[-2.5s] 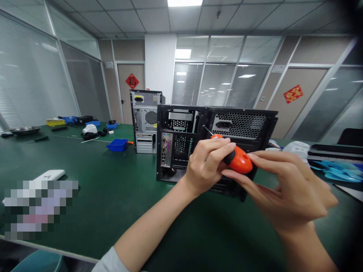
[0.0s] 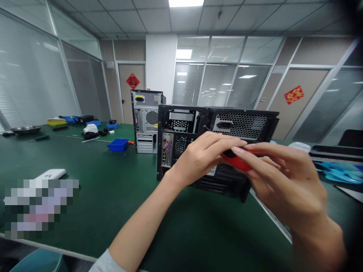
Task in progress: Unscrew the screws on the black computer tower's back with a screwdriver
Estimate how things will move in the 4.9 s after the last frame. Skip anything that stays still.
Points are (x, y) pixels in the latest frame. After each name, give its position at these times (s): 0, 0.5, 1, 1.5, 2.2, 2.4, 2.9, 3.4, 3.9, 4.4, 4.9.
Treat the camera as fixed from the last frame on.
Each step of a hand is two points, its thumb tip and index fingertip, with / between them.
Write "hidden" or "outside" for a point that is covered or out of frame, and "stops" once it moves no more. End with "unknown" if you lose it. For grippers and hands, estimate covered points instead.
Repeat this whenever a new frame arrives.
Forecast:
left hand: (235, 157)/(247, 147) (232, 156)/(247, 147) (230, 156)/(248, 148) (230, 156)/(248, 148) (227, 157)/(222, 138) (222, 158)/(208, 149) (223, 160)/(210, 153) (228, 154)/(214, 151) (229, 161)/(219, 150) (237, 172)/(228, 152) (232, 163)/(235, 152)
right hand: (248, 162)/(241, 152) (244, 161)/(242, 152) (242, 159)/(243, 150) (240, 161)/(247, 151) (237, 160)/(237, 149) (237, 160)/(239, 148) (232, 159)/(242, 146) (233, 161)/(252, 144) (231, 162)/(251, 147) (229, 162)/(252, 148) (228, 162)/(252, 149)

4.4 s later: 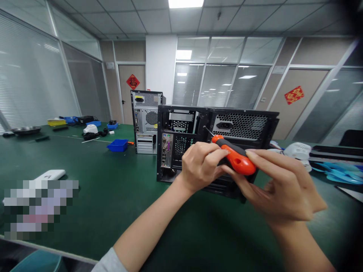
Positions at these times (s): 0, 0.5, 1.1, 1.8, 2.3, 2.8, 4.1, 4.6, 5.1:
orange and black screwdriver: (230, 151) (234, 153) (241, 157) (247, 160) (246, 160) (247, 163) (239, 160) stops
left hand: (237, 174)/(227, 153) (231, 165)/(234, 153) (235, 164)/(242, 152) (236, 162)/(249, 152) (235, 161)/(251, 150) (237, 163)/(253, 152) (230, 157)/(253, 149) (230, 156)/(253, 146) (238, 160)/(251, 146)
right hand: (228, 163)/(251, 149) (227, 163)/(251, 151) (233, 161)/(256, 155) (235, 160)/(253, 161) (233, 163)/(252, 155) (233, 164)/(251, 152) unknown

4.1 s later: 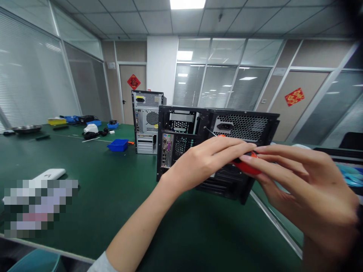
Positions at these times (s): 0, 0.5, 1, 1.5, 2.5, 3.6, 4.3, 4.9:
orange and black screwdriver: (241, 161) (240, 158) (241, 160) (235, 153) (234, 152) (242, 158) (239, 156) (236, 158)
left hand: (232, 157)/(255, 150) (231, 156)/(255, 147) (240, 161)/(253, 147) (243, 170)/(233, 164) (235, 161)/(230, 158) (234, 162)/(243, 150) (231, 156)/(240, 146) (227, 157)/(242, 143)

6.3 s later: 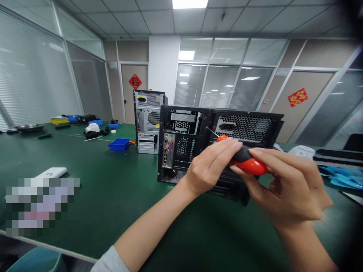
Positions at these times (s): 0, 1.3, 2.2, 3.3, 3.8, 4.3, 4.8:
orange and black screwdriver: (241, 156) (240, 158) (242, 160) (233, 153) (234, 154) (239, 154) (239, 156)
left hand: (229, 164)/(240, 144) (241, 167)/(242, 150) (241, 169)/(245, 151) (237, 159)/(234, 147) (234, 158)/(239, 142) (230, 157)/(244, 141) (228, 159)/(243, 140)
right hand: (238, 162)/(258, 146) (231, 167)/(261, 151) (228, 166)/(251, 154) (236, 167)/(249, 158) (234, 161)/(253, 151) (236, 161)/(257, 152) (237, 162)/(262, 151)

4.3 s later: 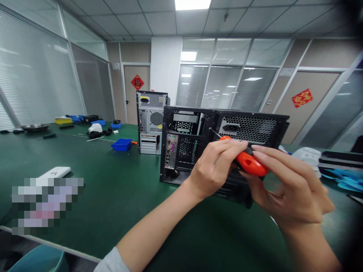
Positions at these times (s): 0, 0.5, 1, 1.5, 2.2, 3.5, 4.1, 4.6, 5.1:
orange and black screwdriver: (243, 156) (243, 158) (244, 158) (245, 160) (248, 161) (245, 161) (248, 162) (246, 160) (244, 157)
left hand: (234, 159)/(248, 144) (231, 161)/(247, 143) (232, 163)/(246, 146) (234, 165)/(250, 147) (242, 172)/(252, 151) (247, 174)/(243, 151) (238, 165)/(250, 150) (235, 161)/(252, 144) (234, 159)/(252, 142)

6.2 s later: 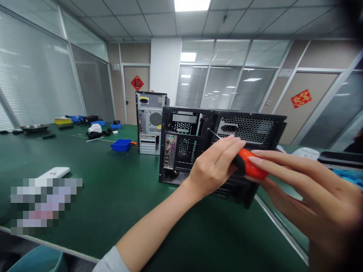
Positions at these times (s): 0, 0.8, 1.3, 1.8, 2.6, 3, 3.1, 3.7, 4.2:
orange and black screwdriver: (241, 159) (246, 155) (246, 157) (242, 158) (236, 153) (233, 150) (233, 150) (237, 151) (241, 152)
left hand: (233, 160)/(248, 143) (243, 163)/(247, 145) (248, 170)/(244, 147) (243, 167)/(243, 152) (235, 157)/(236, 153) (240, 154)/(229, 151) (239, 152)/(229, 151) (236, 152)/(236, 147) (234, 153)/(242, 143)
right hand: (253, 171)/(255, 158) (252, 170)/(263, 160) (245, 170)/(269, 173) (239, 168)/(269, 179) (239, 172)/(241, 161) (251, 168)/(238, 157) (251, 168)/(240, 155) (247, 162)/(251, 151) (248, 160)/(263, 147)

